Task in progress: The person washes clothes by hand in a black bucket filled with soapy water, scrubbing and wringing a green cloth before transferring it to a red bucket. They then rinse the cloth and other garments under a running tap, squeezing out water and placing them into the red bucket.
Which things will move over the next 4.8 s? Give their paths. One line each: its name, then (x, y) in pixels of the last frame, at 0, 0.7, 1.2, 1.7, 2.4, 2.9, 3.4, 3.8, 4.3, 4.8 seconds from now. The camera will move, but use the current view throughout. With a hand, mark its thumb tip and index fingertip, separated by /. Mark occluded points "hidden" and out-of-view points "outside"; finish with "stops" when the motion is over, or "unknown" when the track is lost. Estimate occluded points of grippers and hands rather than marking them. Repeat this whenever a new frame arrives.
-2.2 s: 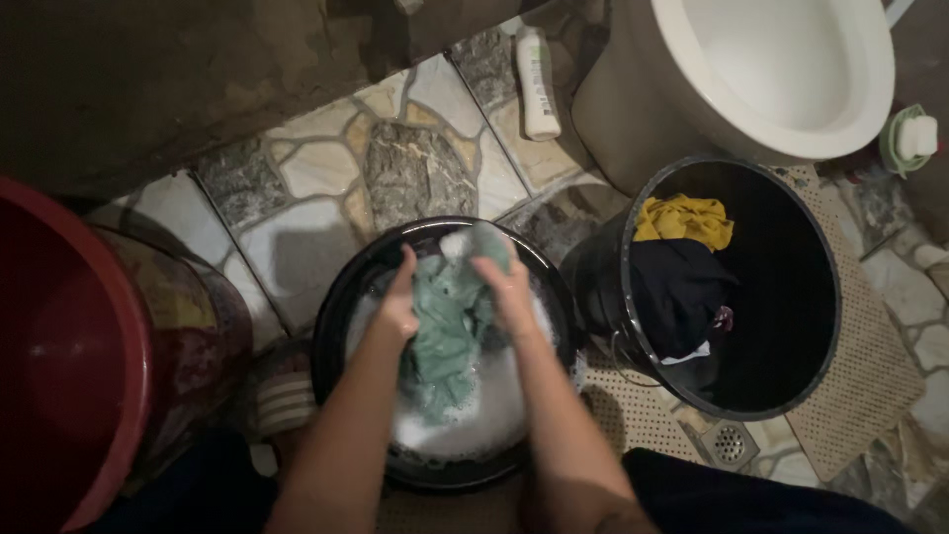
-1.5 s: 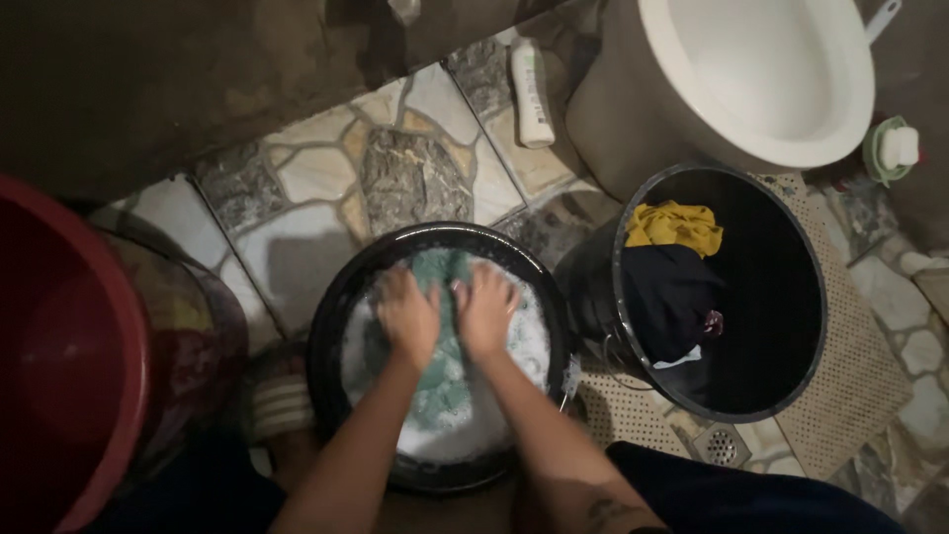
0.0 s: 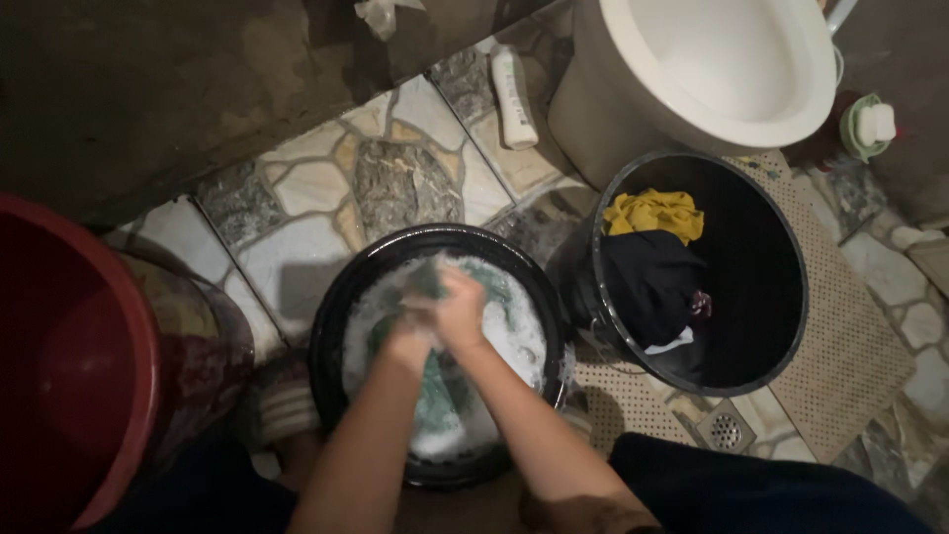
green cloth: (434, 341) (451, 313) (439, 331) (450, 338) (446, 339) (453, 356) (511, 270) (436, 246) (470, 291) (451, 327)
left hand: (443, 294)/(445, 281) (443, 311)/(421, 282) (415, 268)/(430, 269) (445, 290)/(459, 286) (442, 337)/(417, 322) (450, 406)/(406, 309) (451, 306)/(419, 267) (362, 182)/(385, 157) (443, 281)/(499, 262) (326, 314)/(383, 321)
right hand: (416, 292)/(423, 275) (456, 296)/(464, 280) (448, 265)/(454, 259) (450, 261)/(456, 264) (450, 316)/(480, 284) (441, 339)/(468, 308) unknown

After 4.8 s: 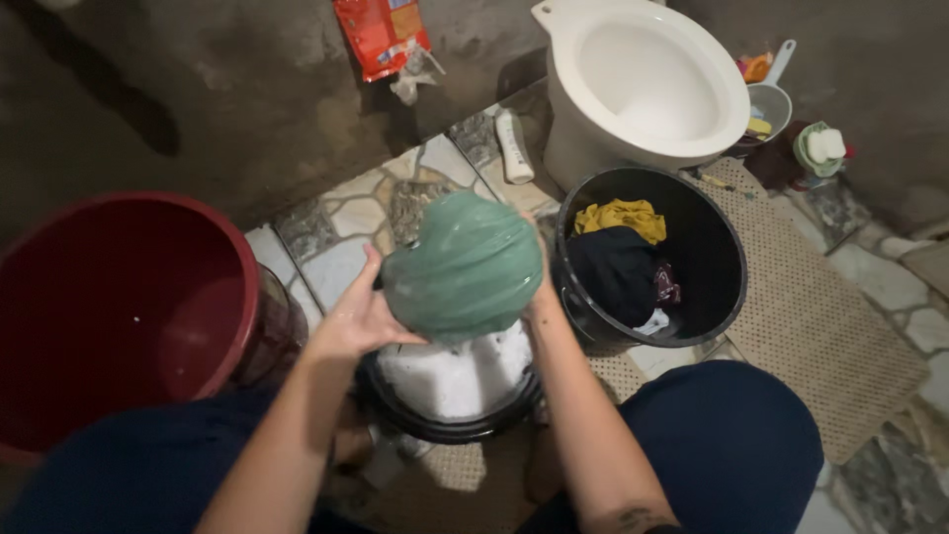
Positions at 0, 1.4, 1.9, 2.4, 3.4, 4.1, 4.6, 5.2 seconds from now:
green cloth: (464, 268) (479, 265) (482, 281) (485, 285) (486, 282) (633, 233) (626, 221) (626, 221)
shallow black basin: (451, 356) (451, 356) (451, 356) (451, 356) (451, 356) (451, 356) (451, 356) (450, 319)
left hand: (380, 260)/(418, 274) (429, 216)/(432, 214) (448, 225)/(452, 228) (454, 230)/(457, 234) (439, 233)/(442, 242) (581, 251)/(570, 244) (445, 284)/(429, 271) (363, 318)/(348, 317)
right hand: (511, 221)/(494, 214) (531, 225)/(492, 221) (501, 245)/(465, 246) (497, 252)/(462, 252) (521, 246)/(486, 241) (685, 263)/(647, 243) (505, 312)/(524, 298) (551, 340)/(556, 332)

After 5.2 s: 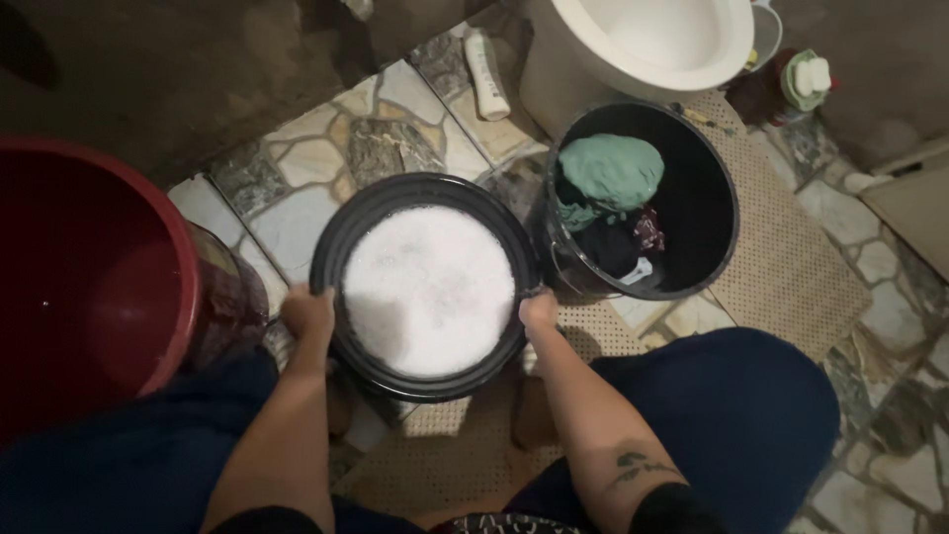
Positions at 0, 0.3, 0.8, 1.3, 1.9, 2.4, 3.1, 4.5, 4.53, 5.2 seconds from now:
shallow black basin: (426, 286) (409, 250) (406, 219) (462, 215) (410, 172) (386, 131) (393, 148) stops
large red bucket: (101, 282) (101, 282) (101, 282) (101, 282) (101, 282) (101, 282) outside outside outside (54, 365)
left hand: (330, 290)/(313, 290) (318, 212)/(306, 202) (398, 189)/(388, 169) (518, 238)/(523, 226) (324, 190)/(299, 171) (260, 161)/(251, 146) outside outside outside (118, 218)/(105, 215)
right hand: (532, 299)/(536, 290) (488, 313)/(485, 300) (445, 305)/(441, 302) (416, 275)/(409, 273) (478, 250)/(487, 243) (392, 223)/(390, 222) (178, 201)/(159, 175) (338, 241)/(343, 221) (339, 246)/(345, 228) (354, 289)/(369, 281)

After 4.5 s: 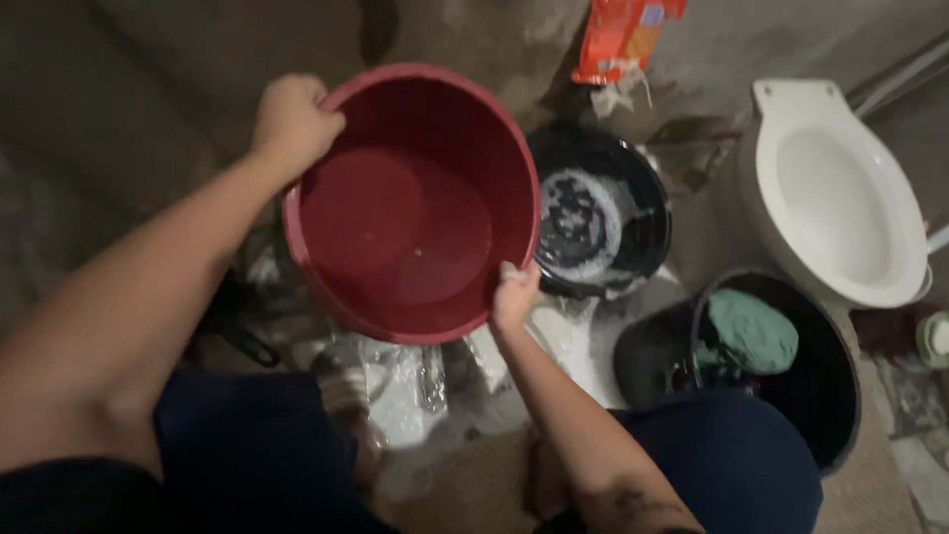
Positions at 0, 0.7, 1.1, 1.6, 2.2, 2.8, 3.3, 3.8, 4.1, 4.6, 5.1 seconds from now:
large red bucket: (412, 205) (414, 242) (410, 253) (406, 252) (409, 253) (406, 246) (381, 188) (373, 186) (395, 225) (411, 199) (420, 174)
left hand: (333, 119)/(327, 112) (433, 175)/(427, 168) (466, 214)/(463, 205) (481, 241)/(477, 230) (504, 274)/(498, 263) (509, 294)/(502, 282) (534, 292)/(518, 288) (548, 289)/(531, 285) (435, 148)/(419, 156) (289, 152)/(272, 186) (370, 8)/(359, 3)
right hand: (504, 268)/(514, 256) (485, 306)/(495, 305) (472, 323)/(474, 325) (467, 334)/(465, 334) (460, 342)/(457, 341) (453, 333)/(448, 337) (441, 296)/(436, 290) (439, 295)/(443, 284) (477, 276)/(490, 260) (529, 183)/(540, 154) outside

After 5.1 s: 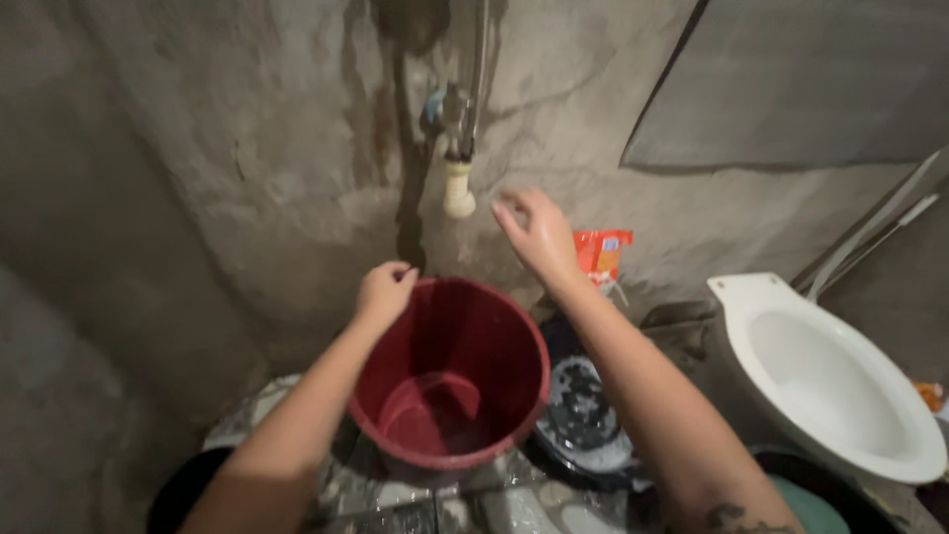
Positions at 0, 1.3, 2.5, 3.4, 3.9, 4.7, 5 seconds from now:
green cloth: (808, 509) (808, 509) (808, 509) (808, 509) (808, 509) (773, 507) (782, 364)
left hand: (414, 270)/(406, 268) (434, 251)/(439, 249) (496, 353)/(482, 351) (452, 304)/(461, 303) (722, 455)/(712, 445) outside/(709, 432) (736, 461)/(717, 451)
right hand: (497, 211)/(506, 196) (497, 173)/(499, 173) (451, 220)/(463, 181) (468, 272)/(457, 273) (733, 451)/(737, 440) (791, 522)/(813, 480) (829, 384)/(856, 350)

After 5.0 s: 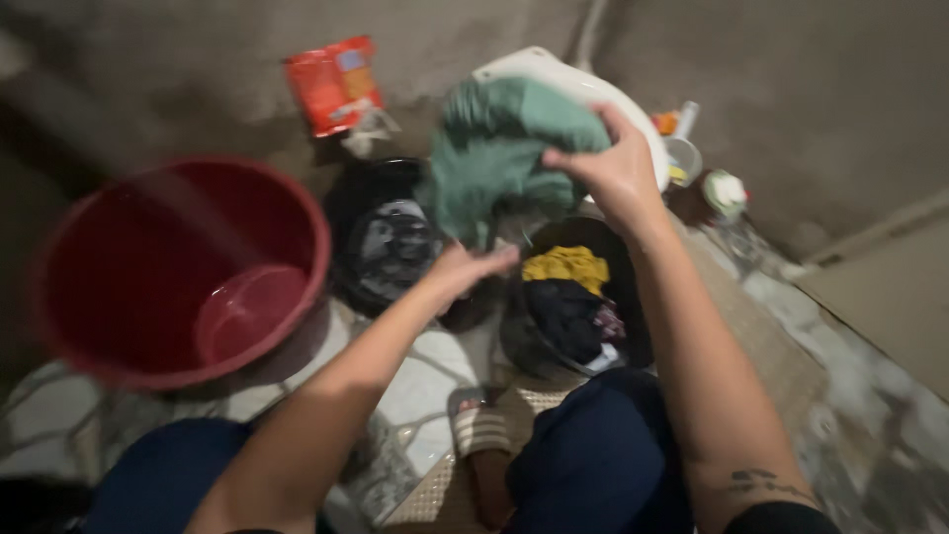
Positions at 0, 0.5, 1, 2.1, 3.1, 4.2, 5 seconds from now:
green cloth: (507, 156) (241, 236) (232, 307) stops
deep black bucket: (578, 301) (578, 301) (578, 301) (599, 285) (423, 354) (162, 456) (162, 456)
dark navy garment: (564, 316) (564, 316) (564, 316) (564, 316) (564, 316) (326, 397) (264, 268)
left hand: (508, 258)/(502, 252) (193, 254)/(206, 251) (267, 235)/(266, 229) (523, 283)/(527, 248) (331, 348)/(326, 349) (332, 346)/(334, 337) (299, 250)/(279, 211)
right hand: (542, 163)/(565, 116) (249, 206)/(264, 200) (315, 224)/(315, 224) (631, 304)/(670, 264) (520, 312)/(525, 299) (363, 383)/(352, 345) (297, 263)/(320, 202)

